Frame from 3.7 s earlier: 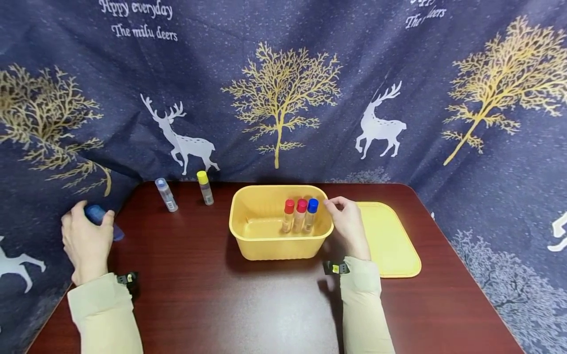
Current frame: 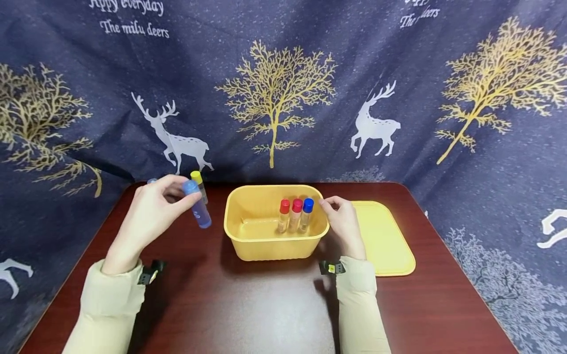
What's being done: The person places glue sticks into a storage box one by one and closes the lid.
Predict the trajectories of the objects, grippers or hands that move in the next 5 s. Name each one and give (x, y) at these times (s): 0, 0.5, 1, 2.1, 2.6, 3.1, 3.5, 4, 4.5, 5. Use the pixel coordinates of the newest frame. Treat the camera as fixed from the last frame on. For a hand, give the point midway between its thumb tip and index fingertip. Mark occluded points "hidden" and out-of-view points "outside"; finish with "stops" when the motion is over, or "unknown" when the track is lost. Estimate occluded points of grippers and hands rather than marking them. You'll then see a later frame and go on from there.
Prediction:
translucent blue glue stick: (198, 206) (227, 184) (256, 194) (271, 216) stops
left hand: (193, 190) (229, 168) (259, 184) (269, 209) (271, 210) (272, 210) (277, 206) (252, 189) (214, 180) (202, 174)

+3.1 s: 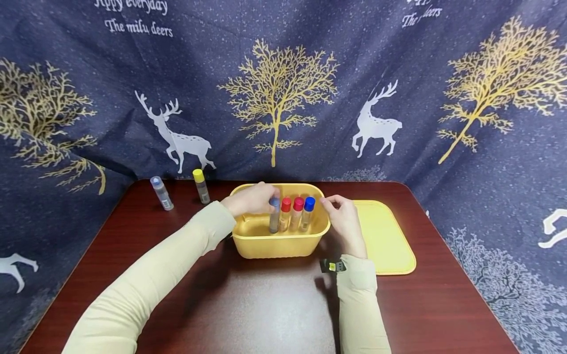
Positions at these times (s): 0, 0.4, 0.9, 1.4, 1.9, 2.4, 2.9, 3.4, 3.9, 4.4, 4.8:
yellow-capped glue stick: (201, 186) (201, 186) (201, 186) (202, 186) (203, 187) (202, 187) (202, 187) (202, 186) (202, 188) (210, 182) (213, 174)
left hand: (273, 209) (279, 204) (254, 187) (216, 178) (204, 172) (199, 171) (197, 174) (198, 176) (199, 181) (206, 173) (210, 166)

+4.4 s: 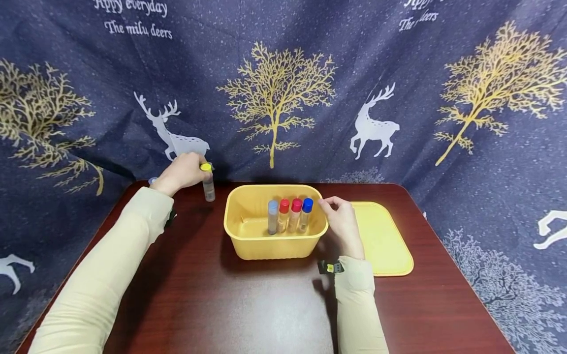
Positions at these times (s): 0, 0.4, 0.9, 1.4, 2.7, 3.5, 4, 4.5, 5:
yellow-capped glue stick: (208, 183) (211, 175) (220, 169) (235, 170) (258, 207) (260, 217) stops
left hand: (205, 174) (208, 166) (218, 159) (234, 160) (258, 198) (260, 209) (262, 210) (267, 210) (260, 194)

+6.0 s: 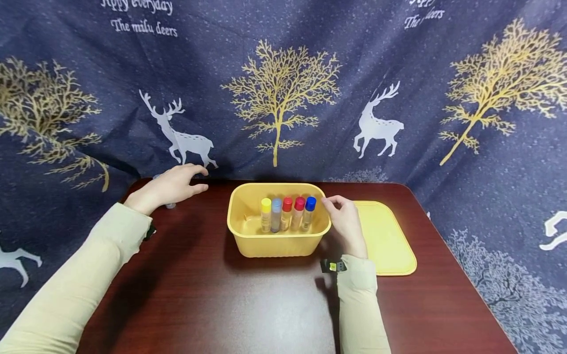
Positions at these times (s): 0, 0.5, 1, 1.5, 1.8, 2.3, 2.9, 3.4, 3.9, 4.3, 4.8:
clear glue stick with pale cap: (169, 204) (169, 204) (169, 204) (151, 189) (155, 191) (157, 190) (156, 191) (156, 188) (168, 176) (181, 169) (195, 160)
left hand: (206, 181) (187, 178) (162, 172) (161, 175) (164, 177) (160, 182) (158, 186) (162, 184) (175, 172) (189, 168) (206, 162)

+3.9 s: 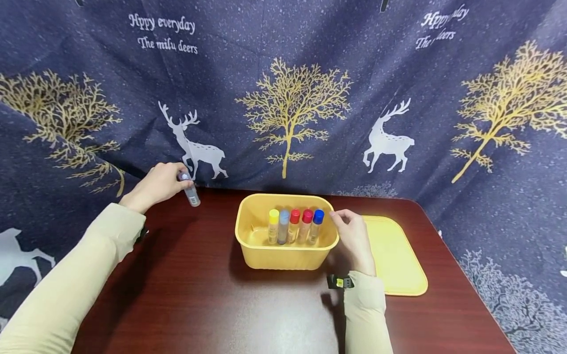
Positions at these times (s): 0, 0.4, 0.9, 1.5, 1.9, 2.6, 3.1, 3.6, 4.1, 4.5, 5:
clear glue stick with pale cap: (190, 190) (204, 186) (221, 182) (246, 191) (254, 208) (260, 221) (262, 225) stops
left hand: (187, 180) (202, 177) (219, 171) (248, 182) (257, 200) (260, 214) (262, 217) (263, 218) (264, 219) (269, 214) (260, 198)

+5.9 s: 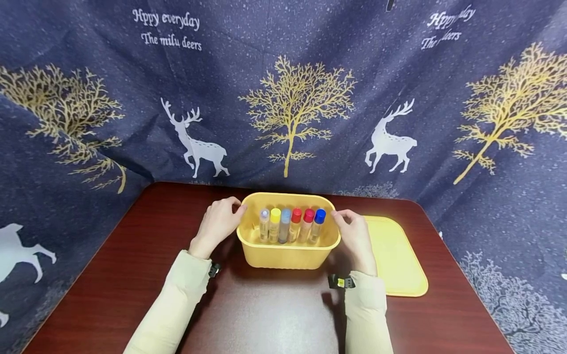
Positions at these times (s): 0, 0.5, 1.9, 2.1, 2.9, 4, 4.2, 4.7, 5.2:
yellow plastic box lid: (391, 256) (391, 256) (391, 256) (391, 256) (389, 255) (383, 251) (385, 251) (403, 228) (418, 177)

